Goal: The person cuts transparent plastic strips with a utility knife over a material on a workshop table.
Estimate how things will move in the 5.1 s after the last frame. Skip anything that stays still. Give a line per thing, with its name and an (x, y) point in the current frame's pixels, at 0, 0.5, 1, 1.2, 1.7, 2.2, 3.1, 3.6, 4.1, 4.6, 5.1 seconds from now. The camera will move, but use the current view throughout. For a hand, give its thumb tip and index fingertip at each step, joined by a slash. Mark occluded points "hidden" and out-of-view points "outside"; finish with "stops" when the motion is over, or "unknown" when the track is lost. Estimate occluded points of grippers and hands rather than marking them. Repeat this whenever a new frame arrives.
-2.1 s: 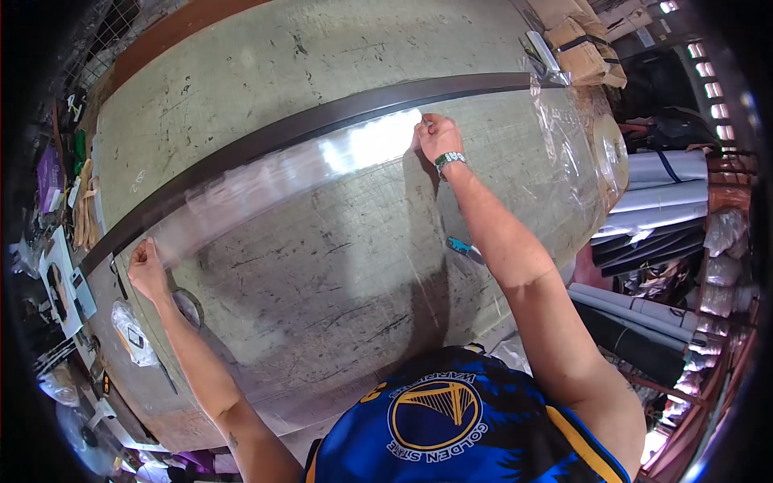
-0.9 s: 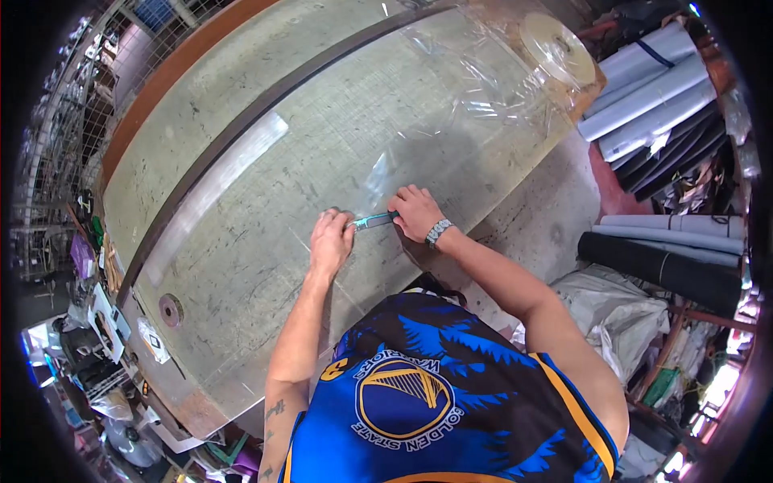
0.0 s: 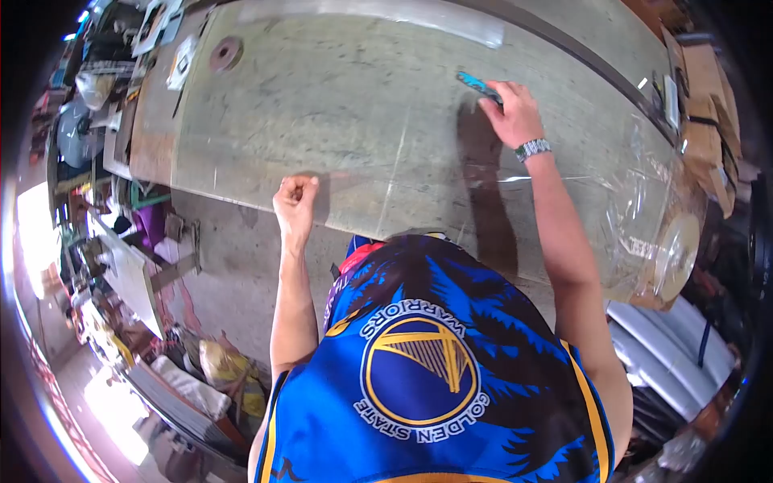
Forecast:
transparent plastic strip: (393, 185) (310, 160) (258, 151) (266, 149) (315, 132) (289, 150) (255, 133) (253, 128) (286, 125) (293, 122) (301, 123)
left hand: (314, 180)/(312, 185) (257, 139)/(261, 144) (182, 134)/(187, 141) (189, 126)/(186, 131) (328, 203)/(361, 172) (212, 142)/(214, 138) (183, 114)/(177, 115) (179, 113)/(174, 112) (184, 110)/(180, 111) (184, 110)/(181, 112) (186, 100)/(177, 100)
right hand: (480, 103)/(486, 87) (358, 178)/(362, 176) (367, 178)/(376, 157) (368, 180)/(372, 153) (339, 190)/(342, 190) (411, 171)/(416, 177) (377, 145)/(383, 147) (380, 146)/(387, 148) (423, 147)/(434, 149) (438, 145)/(453, 146) (438, 144)/(453, 143)

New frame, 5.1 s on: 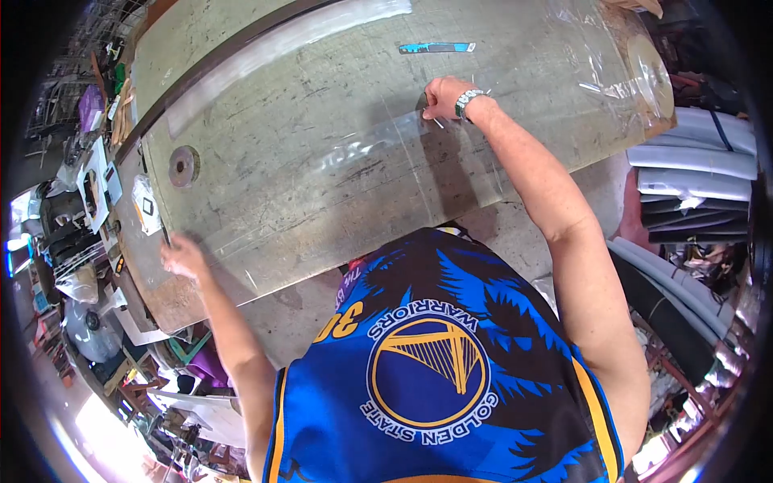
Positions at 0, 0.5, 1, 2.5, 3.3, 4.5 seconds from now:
blue utility knife: (436, 48) (436, 48) (430, 47) (429, 147) (419, 140) (451, 102)
transparent plastic strip: (296, 178) (304, 167) (320, 153) (276, 191) (275, 182) (289, 218)
left hand: (174, 231)/(165, 237) (387, 134)/(407, 121) (388, 136)/(409, 119) (381, 135)/(404, 116) (380, 133)/(403, 114) (385, 180)/(376, 175)
right hand: (426, 114)/(437, 105) (425, 116)/(429, 98) (435, 58)/(438, 46) (408, 133)/(407, 133) (397, 128)/(404, 130) (441, 145)/(435, 125)

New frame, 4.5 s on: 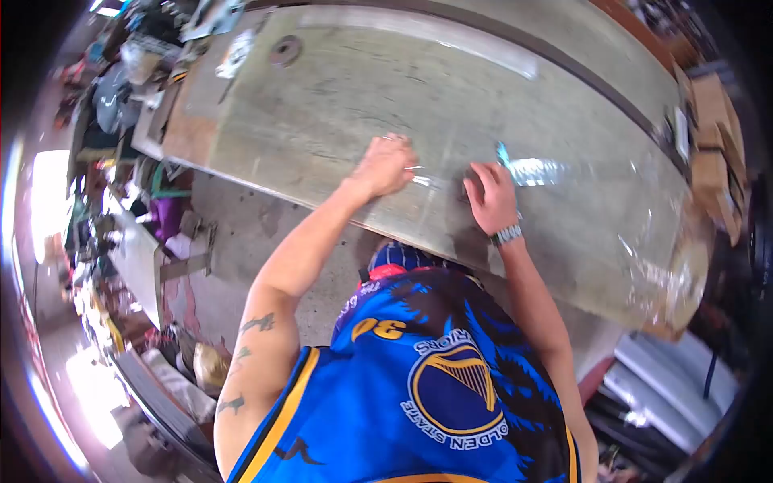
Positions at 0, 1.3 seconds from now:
transparent plastic strip: (320, 142) (398, 23)
left hand: (407, 177)/(404, 167) (308, 14)/(304, 17)
right hand: (468, 183)/(475, 165) (541, 64)/(543, 74)

